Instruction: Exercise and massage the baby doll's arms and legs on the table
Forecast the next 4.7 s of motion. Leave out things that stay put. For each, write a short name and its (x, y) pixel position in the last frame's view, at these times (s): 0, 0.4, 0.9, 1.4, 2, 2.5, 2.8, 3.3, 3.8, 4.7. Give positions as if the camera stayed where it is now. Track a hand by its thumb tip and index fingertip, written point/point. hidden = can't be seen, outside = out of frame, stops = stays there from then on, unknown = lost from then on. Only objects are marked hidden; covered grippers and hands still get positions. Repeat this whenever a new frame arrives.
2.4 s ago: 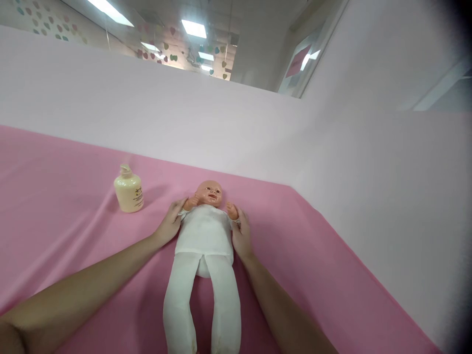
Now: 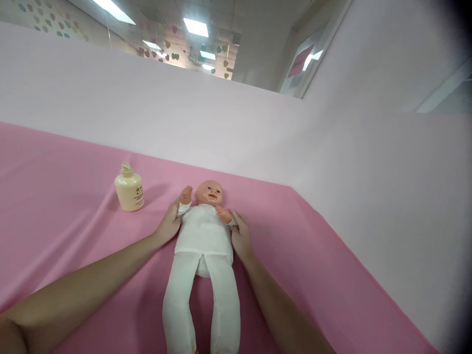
left hand: (185, 213)/(190, 198) (180, 219)/(194, 203) (185, 213)/(187, 199) (185, 210)/(175, 202) (183, 211)/(178, 201) (181, 219)/(194, 206) (181, 219)/(196, 206) (182, 220)/(192, 202) (179, 205)/(173, 203) (183, 209)/(179, 193)
right hand: (233, 225)/(228, 209) (232, 227)/(224, 210) (230, 219)/(234, 208) (239, 217)/(254, 209) (234, 219)/(249, 209) (232, 228)/(223, 213) (232, 230)/(223, 213) (231, 225)/(229, 211) (246, 215)/(262, 212) (238, 215)/(248, 201)

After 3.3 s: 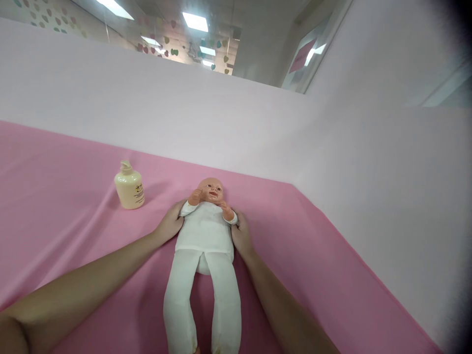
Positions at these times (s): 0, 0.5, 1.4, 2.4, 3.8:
left hand: (183, 217)/(193, 200) (179, 203)/(173, 200) (184, 207)/(179, 190) (184, 211)/(187, 195) (185, 212)/(193, 199)
right hand: (232, 223)/(229, 208) (247, 212)/(263, 209) (239, 212)/(249, 199) (232, 218)/(232, 206) (232, 217)/(233, 207)

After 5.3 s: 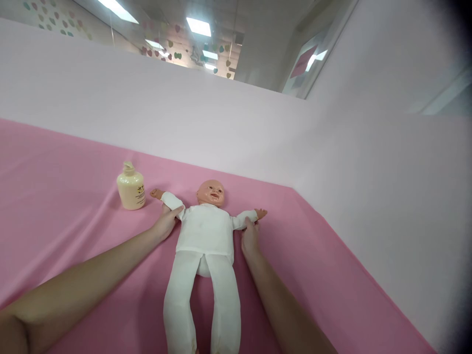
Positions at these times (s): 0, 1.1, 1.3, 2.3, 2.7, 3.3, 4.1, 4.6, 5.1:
left hand: (185, 206)/(177, 199) (184, 214)/(192, 201) (184, 216)/(195, 204) (184, 209)/(178, 200) (182, 209)/(174, 201) (188, 220)/(199, 207) (187, 215)/(192, 201) (180, 206)/(178, 200) (181, 206)/(179, 200)
right hand: (246, 217)/(254, 212) (232, 222)/(230, 210) (232, 225)/(226, 212) (242, 217)/(252, 211) unknown

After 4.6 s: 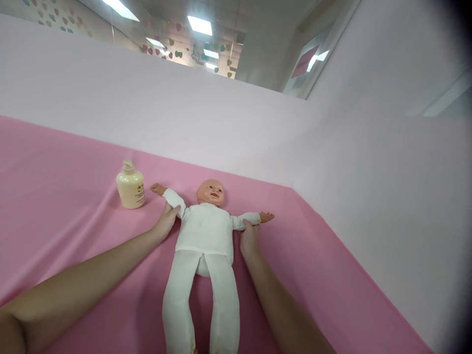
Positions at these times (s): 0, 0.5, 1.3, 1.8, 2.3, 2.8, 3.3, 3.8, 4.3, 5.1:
left hand: (180, 206)/(178, 199) (181, 205)/(178, 199) (184, 218)/(195, 204) (184, 209)/(183, 202) (180, 206)/(179, 202) (190, 217)/(198, 206) (185, 218)/(197, 206) (187, 211)/(186, 199) (184, 206)/(183, 199) (184, 208)/(185, 201)

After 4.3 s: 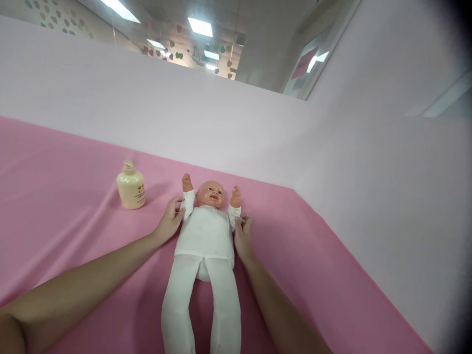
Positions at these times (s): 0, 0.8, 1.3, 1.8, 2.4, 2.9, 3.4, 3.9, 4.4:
left hand: (184, 207)/(183, 201) (184, 210)/(185, 203) (185, 211)/(186, 203) (185, 210)/(183, 197) (187, 217)/(189, 203) (182, 219)/(185, 216) (189, 216)/(187, 205) (186, 213)/(181, 204) (184, 206)/(183, 213)

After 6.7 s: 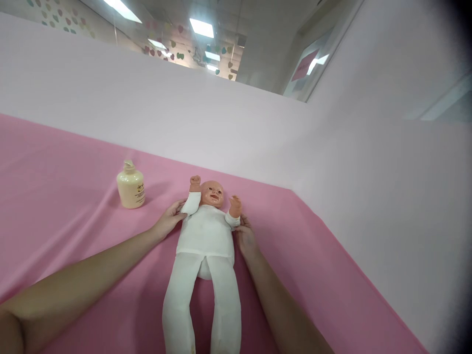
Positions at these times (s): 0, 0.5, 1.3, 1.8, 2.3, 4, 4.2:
left hand: (190, 214)/(190, 200) (186, 219)/(187, 214) (187, 208)/(184, 200) (186, 209)/(184, 203) (186, 211)/(187, 203) stops

